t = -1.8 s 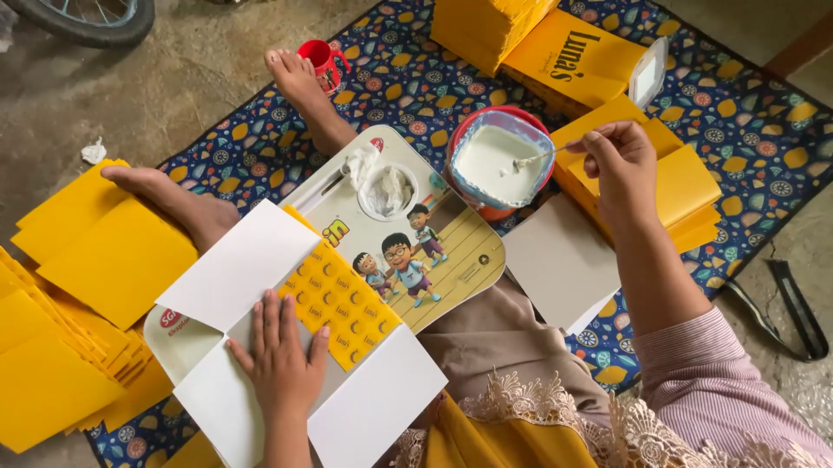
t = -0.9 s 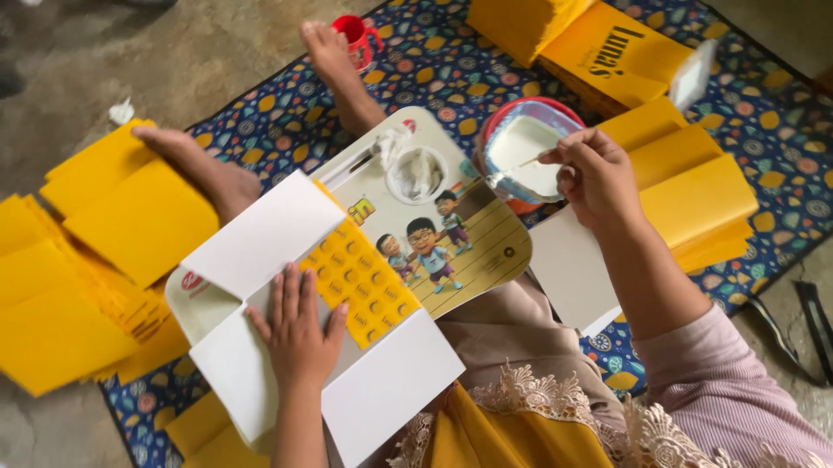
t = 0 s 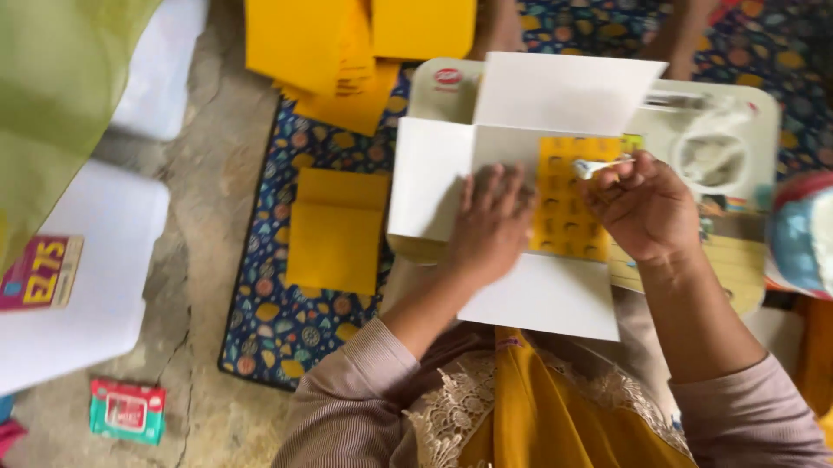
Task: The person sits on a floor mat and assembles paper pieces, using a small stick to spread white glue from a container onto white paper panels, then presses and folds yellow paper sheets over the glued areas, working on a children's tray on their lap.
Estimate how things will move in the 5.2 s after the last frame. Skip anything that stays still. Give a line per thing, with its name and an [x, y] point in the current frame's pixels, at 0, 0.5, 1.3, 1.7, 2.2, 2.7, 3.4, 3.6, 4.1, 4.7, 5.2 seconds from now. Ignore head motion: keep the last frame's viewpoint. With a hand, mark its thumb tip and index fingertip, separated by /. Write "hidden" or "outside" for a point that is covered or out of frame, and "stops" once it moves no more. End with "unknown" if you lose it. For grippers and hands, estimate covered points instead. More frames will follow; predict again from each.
thin wooden glue stick: [614, 164] [502, 212] [509, 230] [477, 221] [447, 217] [520, 236] [524, 238] [525, 240] [476, 228] [472, 220] [568, 229]
yellow patterned paper cover with white flaps: [541, 195] [526, 186] [542, 176] [552, 174] [554, 178] [545, 177] [552, 179] [552, 178] [559, 180] [556, 184] [562, 196]
left hand: [531, 224]/[536, 188] [551, 318]/[535, 252] [560, 314]/[550, 246] [562, 314]/[550, 249] [556, 324]/[546, 260] [550, 308]/[552, 253] [560, 316]/[552, 246] [560, 314]/[554, 244] [560, 324]/[545, 256] [557, 324]/[548, 261] [566, 321]/[564, 250]
right hand: [644, 162]/[646, 165] [538, 210]/[549, 199] [536, 236]/[551, 228] [501, 226]/[513, 216] [474, 218]/[480, 209] [547, 244]/[563, 236] [551, 247]/[565, 238] [551, 249]/[565, 242] [500, 234]/[511, 225] [502, 219]/[509, 212] [606, 232]/[607, 228]

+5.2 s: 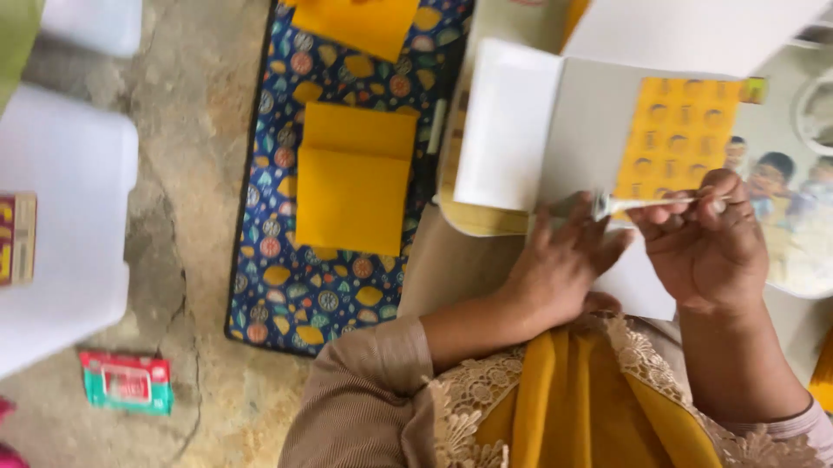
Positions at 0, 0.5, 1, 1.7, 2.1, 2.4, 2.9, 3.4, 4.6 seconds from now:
thin wooden glue stick: [653, 202] outside hidden hidden hidden hidden hidden hidden hidden
yellow patterned paper cover with white flaps: [631, 149] [622, 143] [629, 142] [631, 140] [625, 142] [623, 141] [642, 144] [653, 144] [626, 138]
left hand: [619, 295]/[630, 219] [628, 284]/[631, 215] [632, 285]/[632, 214] [643, 287]/[628, 216] [455, 175]/[457, 150] [490, 173]/[480, 106] [538, 175]/[543, 110] [558, 180]/[566, 101] [521, 211]/[572, 90]
right hand: [708, 207]/[712, 204] outside outside [608, 146]/[609, 106] [592, 150]/[580, 112] [594, 150]/[581, 109] [621, 152]/[627, 91] [730, 159]/[716, 73] [591, 204]/[630, 95]

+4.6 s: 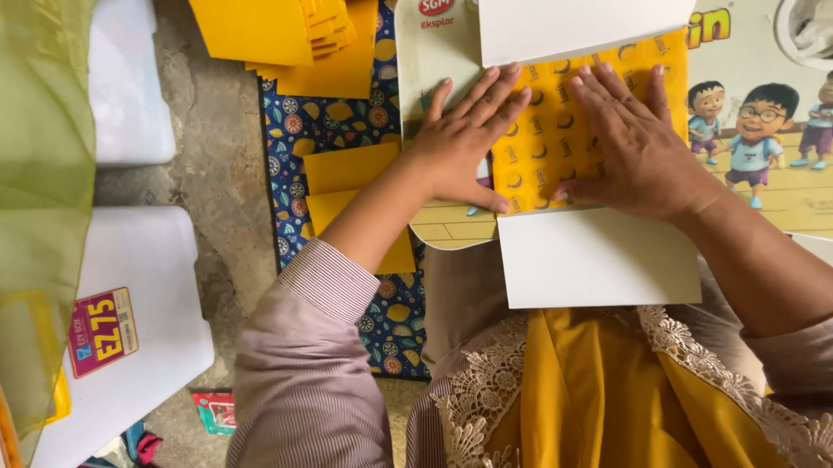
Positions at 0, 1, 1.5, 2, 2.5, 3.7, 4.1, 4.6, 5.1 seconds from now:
yellow patterned paper cover with white flaps: [588, 125] [582, 129] [579, 129] [587, 127] [585, 124] [587, 131] [583, 145] [580, 160] [607, 147]
crumpled white wipe: hidden hidden [502, 195] [533, 166] outside outside stops
left hand: [504, 215]/[524, 88] [506, 196]/[521, 84] [504, 187]/[518, 85] [508, 188]/[523, 83] [504, 212]/[527, 79] [545, 161]/[527, 83] [524, 67]/[444, 6] [526, 112]/[463, 90] [661, 123]/[655, 56]
right hand: [561, 201]/[575, 82] outside [536, 228]/[494, 205] [572, 171]/[554, 160] outside [548, 158]/[565, 57] [559, 151]/[579, 104] [751, 95]/[641, 125] [756, 102]/[709, 117]

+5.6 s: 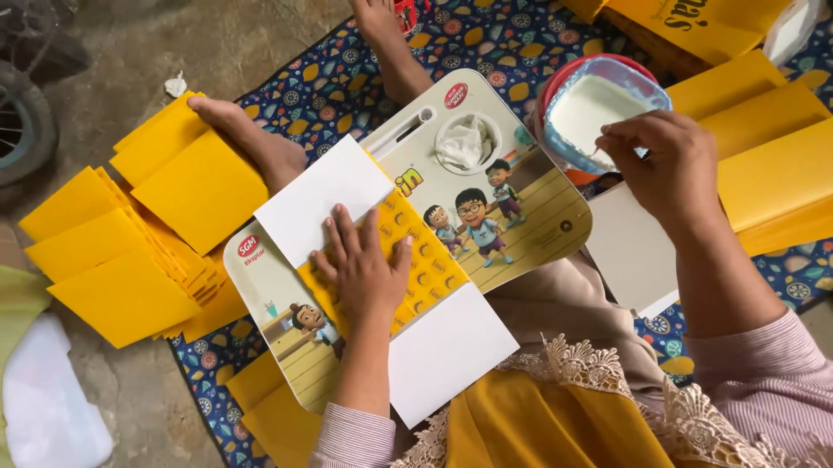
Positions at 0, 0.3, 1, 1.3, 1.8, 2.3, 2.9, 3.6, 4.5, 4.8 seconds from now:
thin wooden glue stick: [607, 146] [619, 129] [617, 120] [602, 113] [486, 162] [456, 150] [376, 193] [365, 196] [342, 124] [351, 119]
right hand: [604, 140]/[614, 124] [642, 106]/[654, 106] [658, 79]/[667, 87] [632, 79]/[641, 86] [524, 142]/[534, 138] [489, 131]/[484, 138] [392, 190]/[400, 190] [388, 198]/[386, 201] [352, 103]/[365, 99] [361, 96]/[373, 93]

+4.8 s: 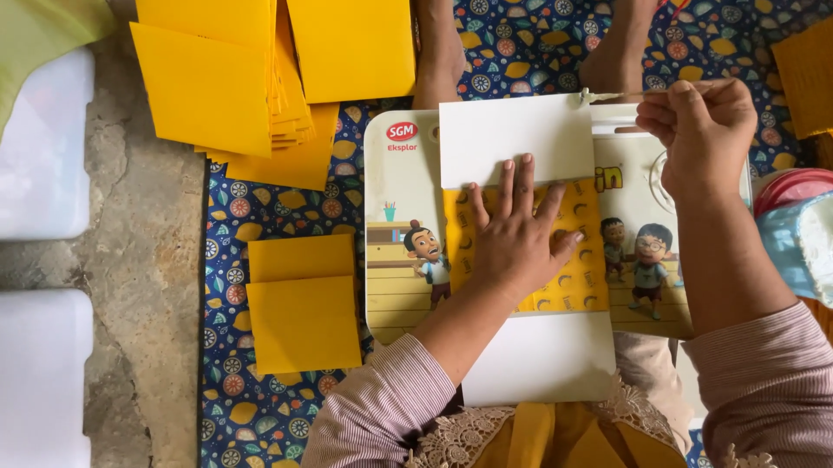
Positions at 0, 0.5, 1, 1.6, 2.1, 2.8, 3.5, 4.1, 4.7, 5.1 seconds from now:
thin wooden glue stick: [638, 94] [595, 96] [521, 102] [512, 86] [625, 146] [604, 125] [606, 131] [465, 153] [459, 100] [465, 106]
right hand: [682, 83]/[696, 91] [633, 85]/[646, 95] [551, 90]/[559, 95] [551, 71]/[560, 69] [666, 106]/[674, 104] [637, 85]/[645, 85] [641, 93]/[650, 95] [486, 125]/[489, 111] [467, 64]/[478, 66] [490, 64]/[496, 68]

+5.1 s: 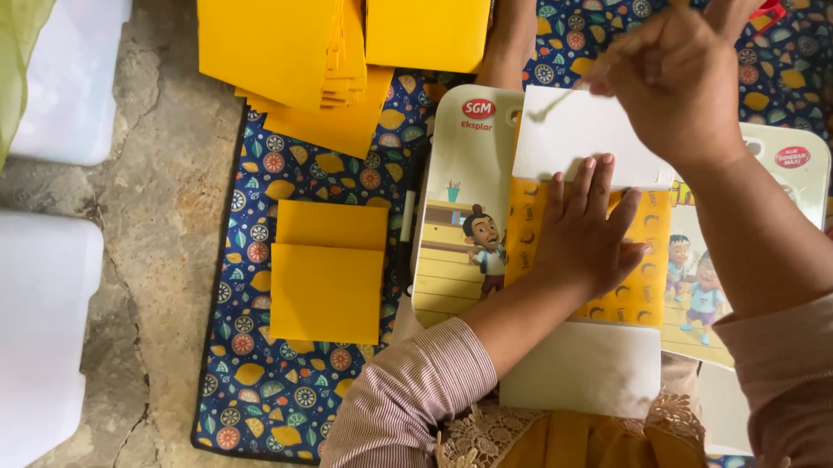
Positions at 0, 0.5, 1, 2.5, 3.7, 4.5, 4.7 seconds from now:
thin wooden glue stick: [568, 94] [557, 117] [588, 36] [706, 105] [709, 163] [728, 154] [713, 169]
right hand: [610, 53]/[620, 59] [583, 86]/[594, 80] outside/[632, 10] [764, 90]/[772, 109] [742, 145]/[759, 148] [751, 142]/[771, 149] [737, 157]/[752, 158]

